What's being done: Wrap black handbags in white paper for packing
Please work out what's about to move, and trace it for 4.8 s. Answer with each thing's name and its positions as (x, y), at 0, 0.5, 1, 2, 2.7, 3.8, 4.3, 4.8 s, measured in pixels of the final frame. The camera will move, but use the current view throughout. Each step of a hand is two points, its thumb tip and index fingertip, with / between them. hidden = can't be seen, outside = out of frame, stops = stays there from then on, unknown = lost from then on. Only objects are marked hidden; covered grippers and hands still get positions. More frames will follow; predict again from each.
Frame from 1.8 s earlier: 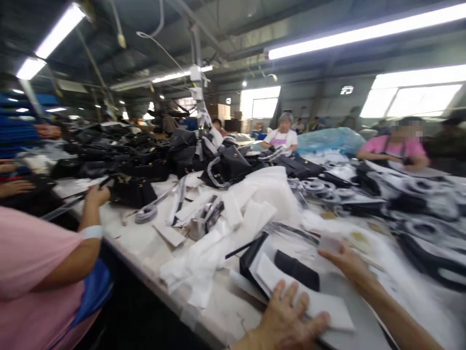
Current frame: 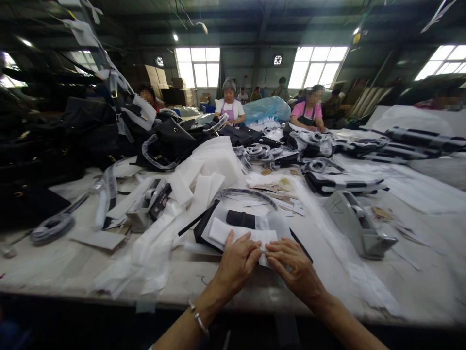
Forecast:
translucent tape strip: (286, 327) (286, 327) (272, 307) (266, 234) (266, 230) (267, 237) stops
left hand: (260, 253)/(265, 254) (263, 260)/(265, 253) (264, 260)/(264, 252) (258, 250)/(262, 254) (268, 254)/(268, 248) (265, 256)/(271, 249) (267, 255)/(271, 249) (269, 258)/(270, 249)
right hand: (272, 258)/(265, 256) (288, 296)/(278, 283) (284, 304)/(267, 298) (267, 244)/(264, 236) (266, 236)/(268, 236) unknown

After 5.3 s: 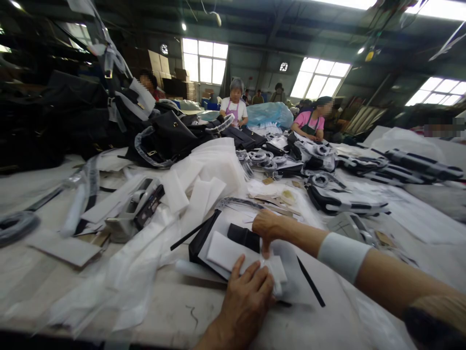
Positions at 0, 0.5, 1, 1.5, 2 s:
black handbag with white wrapping: (240, 253) (239, 252) (238, 256) (257, 261) (262, 262)
left hand: (275, 295)/(273, 280) (276, 294)/(274, 280) (259, 294)/(266, 270) (242, 291)/(248, 269) (228, 276)/(242, 268)
right hand: (269, 259)/(263, 242) (268, 235)/(267, 236) (247, 300)/(244, 257) (262, 299)/(254, 258) (252, 283)/(246, 259)

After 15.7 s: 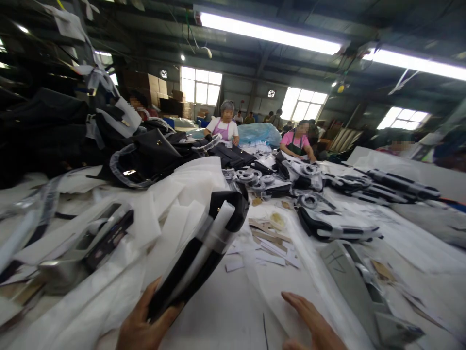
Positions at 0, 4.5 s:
black handbag with white wrapping: (200, 253) (254, 315)
left hand: (171, 299)/(162, 283) (232, 346)/(226, 342)
right hand: (286, 341)/(281, 300) outside

